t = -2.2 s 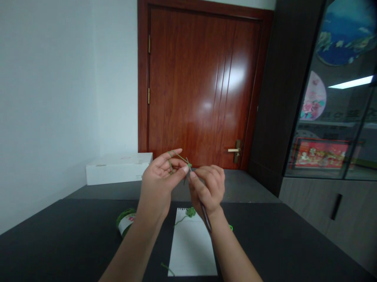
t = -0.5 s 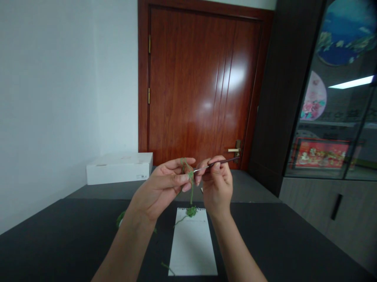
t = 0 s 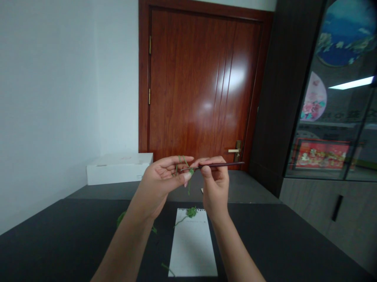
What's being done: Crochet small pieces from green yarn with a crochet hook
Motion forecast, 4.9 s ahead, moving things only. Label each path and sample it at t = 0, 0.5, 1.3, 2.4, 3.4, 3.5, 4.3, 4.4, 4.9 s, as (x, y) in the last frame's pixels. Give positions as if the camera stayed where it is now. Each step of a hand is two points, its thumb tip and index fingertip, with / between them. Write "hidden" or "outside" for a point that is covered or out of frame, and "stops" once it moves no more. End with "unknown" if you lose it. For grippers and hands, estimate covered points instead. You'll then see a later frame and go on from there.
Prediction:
crochet hook with dark handle: (213, 165) (218, 162) (217, 180) (213, 159) (220, 167) (218, 165) (217, 165) (217, 166) (218, 170)
left hand: (195, 175)/(192, 161) (192, 172)/(183, 148) (191, 168)/(175, 142) (192, 173)/(182, 144) (188, 179)/(192, 149) (188, 180)/(193, 149) (196, 172)/(186, 147) (196, 173)/(186, 147) (192, 170)/(181, 148)
right hand: (203, 165)/(204, 167) (213, 162)/(212, 165) (199, 173)/(198, 174) (207, 159)/(205, 166) (211, 167)/(209, 169) (215, 163)/(213, 168) (207, 163)/(206, 164) (206, 164)/(205, 165) (205, 167)/(204, 167)

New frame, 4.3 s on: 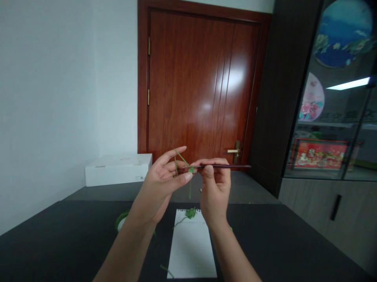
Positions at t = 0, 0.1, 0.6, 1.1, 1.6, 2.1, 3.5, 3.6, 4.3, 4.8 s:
crochet hook with dark handle: (216, 166) (217, 168) (217, 172) (217, 165) (225, 180) (215, 177) (223, 176) (223, 169) (216, 164) (225, 166)
left hand: (195, 174)/(186, 148) (195, 174)/(185, 149) (192, 171)/(181, 150) (191, 174)/(184, 152) (192, 171)/(181, 148) (191, 169)/(177, 148) (192, 176)/(194, 156) (191, 177)/(194, 156) (193, 177)/(188, 154) (192, 175)/(188, 157)
right hand: (207, 164)/(206, 166) (206, 166)/(205, 167) (204, 168)/(204, 169) (214, 162)/(211, 167) (206, 175)/(203, 176) (202, 171)/(205, 175) (209, 172)/(209, 174) (216, 167)/(213, 171) (209, 163)/(207, 167) (214, 168)/(212, 169)

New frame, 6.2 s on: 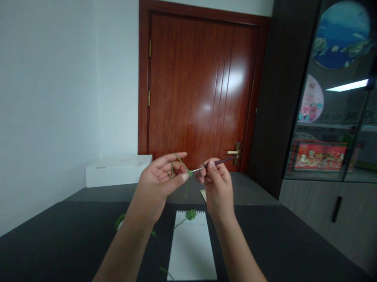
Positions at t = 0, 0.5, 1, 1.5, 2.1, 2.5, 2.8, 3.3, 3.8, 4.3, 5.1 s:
crochet hook with dark handle: (214, 163) (205, 205) (215, 167) (209, 169) (211, 170) (218, 166) (224, 171) (216, 183) (216, 183) (210, 166) (220, 172)
left hand: (190, 174)/(185, 155) (193, 176)/(189, 154) (190, 182)/(196, 163) (193, 176)/(189, 156) (193, 173)/(187, 156) (191, 174)/(184, 158) (191, 173)/(185, 158) (192, 170)/(180, 151) (190, 171)/(179, 150) (191, 175)/(184, 153) (191, 177)/(192, 157)
right hand: (210, 161)/(206, 168) (195, 176)/(194, 180) (215, 164)/(212, 170) (193, 168)/(200, 170) (198, 167)/(203, 169) (207, 165)/(210, 168) (205, 169)/(208, 170) (194, 172)/(199, 175) (198, 174)/(196, 176) (206, 161)/(206, 171) (209, 170)/(210, 172)

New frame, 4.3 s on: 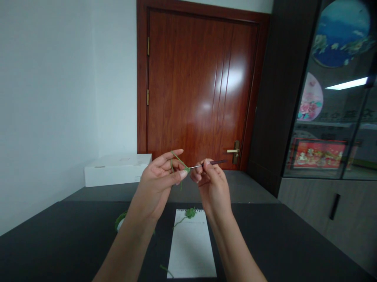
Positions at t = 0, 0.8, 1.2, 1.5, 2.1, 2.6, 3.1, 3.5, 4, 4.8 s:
crochet hook with dark handle: (209, 164) (219, 170) (205, 164) (211, 163) (221, 171) (212, 176) (219, 165) (205, 164) (215, 186) (212, 164)
left hand: (190, 173)/(183, 152) (190, 175)/(191, 155) (189, 172)/(185, 152) (191, 171)/(185, 152) (190, 170)/(183, 152) (189, 168)/(181, 151) (190, 170)/(183, 152) (190, 172)/(184, 154) (192, 176)/(193, 156) (193, 176)/(189, 156)
right hand: (205, 159)/(205, 168) (208, 167)/(209, 170) (201, 160)/(200, 168) (204, 160)/(203, 164) (203, 168)/(200, 170) (196, 169)/(200, 172) (208, 164)/(206, 168) (199, 160)/(200, 168) (197, 174)/(197, 177) (204, 162)/(203, 166)

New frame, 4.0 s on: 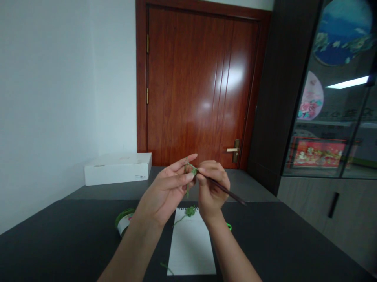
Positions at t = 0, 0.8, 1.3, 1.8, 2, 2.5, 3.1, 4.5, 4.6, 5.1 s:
crochet hook with dark handle: (218, 185) (215, 163) (217, 161) (225, 162) (228, 173) (216, 173) (222, 162) (211, 163) (207, 164) (217, 161)
small green crochet piece with working yarn: (194, 172) (192, 170) (192, 169) (192, 170) (191, 170) (190, 165) (191, 169) (191, 174) (190, 171) (192, 170)
left hand: (195, 175)/(195, 155) (196, 175)/(192, 155) (196, 174)/(192, 154) (194, 172)/(189, 156) (193, 171)/(188, 154) (193, 167)/(183, 151) (194, 170)/(188, 153) (192, 177)/(194, 161) (194, 174)/(193, 158) (194, 172)/(191, 157)
right hand: (200, 173)/(200, 176) (207, 161)/(206, 165) (210, 160)/(209, 163) (216, 163)/(215, 164) (208, 171)/(208, 171) (201, 167)/(206, 171) (212, 160)/(209, 166) (209, 159)/(208, 170) (204, 160)/(204, 169) (212, 159)/(210, 163)

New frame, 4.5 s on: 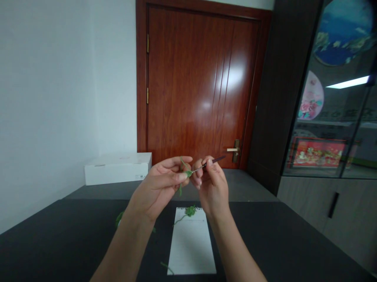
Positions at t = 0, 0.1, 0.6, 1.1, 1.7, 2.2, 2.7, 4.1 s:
crochet hook with dark handle: (209, 163) (206, 164) (215, 161) (226, 174) (214, 181) (215, 160) (212, 177) (216, 161)
small green crochet piece with working yarn: (189, 174) (188, 171) (190, 170) (189, 171) (189, 166) (189, 170) (187, 167) (190, 170)
left hand: (190, 176)/(192, 160) (192, 174)/(191, 158) (193, 172)/(190, 157) (191, 172)/(188, 157) (191, 167)/(187, 153) (191, 172)/(189, 157) (192, 170)/(187, 152) (191, 174)/(189, 158)
right hand: (208, 159)/(206, 170) (202, 160)/(202, 169) (210, 159)/(208, 163) (205, 172)/(203, 173) (195, 172)/(198, 175) (209, 159)/(206, 165) (193, 170)/(196, 173) (211, 160)/(209, 163)

